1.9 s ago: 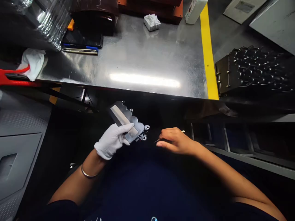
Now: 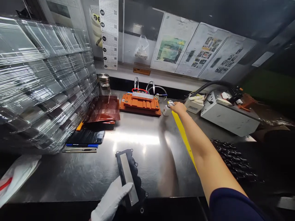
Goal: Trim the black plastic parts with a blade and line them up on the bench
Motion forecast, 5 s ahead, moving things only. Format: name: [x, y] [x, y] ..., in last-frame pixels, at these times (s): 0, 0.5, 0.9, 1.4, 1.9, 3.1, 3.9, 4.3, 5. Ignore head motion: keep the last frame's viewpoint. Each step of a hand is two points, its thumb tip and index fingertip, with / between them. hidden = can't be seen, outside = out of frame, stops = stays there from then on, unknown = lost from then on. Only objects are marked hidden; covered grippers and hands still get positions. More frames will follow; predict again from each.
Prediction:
black plastic housing with a pale strip: [130, 179] [128, 177] [127, 178] [127, 193] outside outside outside outside outside
slim metal craft knife: [178, 109] [155, 158] [160, 181] [164, 192] outside outside outside outside outside
white cloth-wrapped block: [171, 104] [137, 154] [141, 182] [140, 139] stops
left hand: [132, 182]/[137, 174] [129, 174]/[134, 174] [128, 175]/[132, 173] [126, 189]/[132, 186] outside outside outside outside outside
right hand: [170, 107]/[173, 105] [141, 160]/[138, 148] [147, 195]/[138, 182] [147, 194]/[141, 172] outside outside outside outside outside

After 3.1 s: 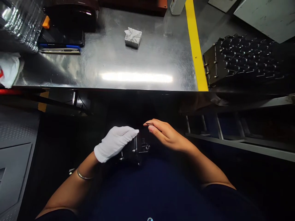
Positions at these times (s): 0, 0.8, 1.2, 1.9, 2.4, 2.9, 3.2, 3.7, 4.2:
black plastic housing with a pale strip: [134, 147] [132, 146] [132, 147] [133, 143] [134, 143] [135, 141] [136, 141] [136, 142] [134, 137]
slim metal craft knife: [158, 128] [152, 137] [153, 129] [152, 135] [153, 134] [157, 132] [156, 132] [157, 134] [157, 131]
left hand: [138, 130]/[135, 140] [136, 130]/[133, 140] [135, 132]/[135, 139] [131, 128]/[131, 136] [132, 128]/[129, 138] [132, 124]/[129, 136] [133, 125]/[129, 136] [134, 127]/[130, 136] [133, 120]/[125, 133]
right hand: [148, 130]/[141, 128] [146, 138]/[137, 133] [146, 129]/[140, 129] [143, 133]/[143, 138] [144, 134]/[144, 140] [149, 133]/[147, 139] [147, 134]/[148, 141] [147, 148]/[150, 144] [142, 141]/[151, 136]

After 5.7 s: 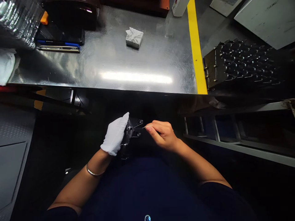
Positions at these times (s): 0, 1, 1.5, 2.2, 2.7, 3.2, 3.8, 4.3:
black plastic housing with a pale strip: [129, 135] [135, 133] [137, 133] [147, 51] [128, 42] [127, 41] [123, 46] [123, 46]
black ribbed plastic housing: [212, 68] [212, 68] [212, 68] [212, 68] [212, 68] [215, 66] [145, 95] [142, 105]
slim metal craft knife: [157, 128] [158, 133] [158, 134] [158, 90] [200, 94] [232, 95] [168, 105] [168, 92]
left hand: [129, 113]/[130, 126] [129, 116]/[122, 131] [130, 117]/[124, 132] [150, 70]/[146, 54] [134, 59]/[126, 46] [134, 57]/[117, 38] [142, 97]/[142, 93] [137, 109]/[141, 111]
right hand: [147, 128]/[146, 133] [148, 144]/[149, 140] [143, 148]/[155, 145] [156, 68]/[156, 71] [190, 91]/[188, 92] [220, 74]/[226, 69] [155, 101]/[154, 99] [159, 88]/[156, 91]

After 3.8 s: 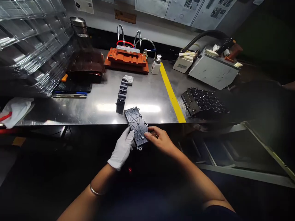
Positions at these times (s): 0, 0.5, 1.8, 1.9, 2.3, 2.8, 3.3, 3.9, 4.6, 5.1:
black ribbed plastic housing: [137, 126] [135, 136] [136, 139] [136, 140] [136, 138] [136, 137] [137, 137] [138, 137] [137, 153] [127, 169]
slim metal craft knife: [156, 135] [154, 124] [163, 128] [162, 129] [163, 130] [162, 132] [162, 135] [163, 136] [163, 134] [152, 151]
left hand: [135, 130]/[134, 125] [131, 141]/[134, 141] [133, 142]/[136, 145] [133, 142]/[136, 146] [133, 142]/[136, 145] [133, 141]/[136, 144] [133, 142]/[135, 149] [134, 143]/[136, 150] [129, 161]/[125, 168] [112, 167]/[115, 164]
right hand: [145, 132]/[145, 130] [147, 121]/[146, 124] [147, 129]/[149, 132] [147, 129]/[149, 132] [148, 129]/[150, 132] [149, 128]/[150, 132] [150, 130]/[150, 134] [150, 131]/[151, 135] [150, 133]/[153, 134] [142, 153]/[147, 157]

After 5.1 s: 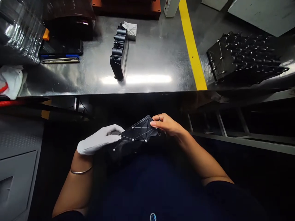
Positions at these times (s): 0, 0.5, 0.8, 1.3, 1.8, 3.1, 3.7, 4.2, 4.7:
black ribbed plastic housing: [135, 137] [121, 120] [122, 124] [126, 131] [120, 123] hidden [95, 117] [122, 119] [124, 131]
slim metal craft knife: [161, 122] [158, 122] [154, 129] [150, 129] [161, 125] [143, 128] [149, 126] [153, 136] [160, 110]
left hand: [120, 135]/[123, 133] [130, 127]/[128, 123] unknown
right hand: [150, 123]/[156, 128] [158, 111]/[152, 112] [145, 127]/[141, 123] [142, 128]/[140, 128] [147, 126]/[147, 114] [138, 124]/[138, 128] [141, 124]/[140, 124] [142, 141]/[140, 140] [152, 110]/[150, 111]

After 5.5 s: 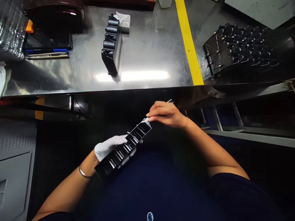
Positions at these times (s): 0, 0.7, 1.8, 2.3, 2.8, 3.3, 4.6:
black ribbed plastic housing: [124, 149] [130, 139] [137, 130] [134, 129] [137, 138] [135, 133] [138, 127]
slim metal craft knife: [158, 110] [160, 119] [166, 122] [166, 122] [166, 124] [160, 128] [155, 124]
left hand: [126, 140]/[138, 141] [133, 132]/[139, 126] [139, 141]/[130, 121] [135, 135]/[128, 124] [130, 140]/[133, 131] [132, 140]/[132, 127] [128, 125]/[122, 114]
right hand: [148, 119]/[146, 119] [146, 116]/[145, 120] [146, 138]/[160, 131] [153, 122]/[156, 127] [153, 126]/[157, 131] [151, 146]/[156, 135] [144, 128]/[147, 126]

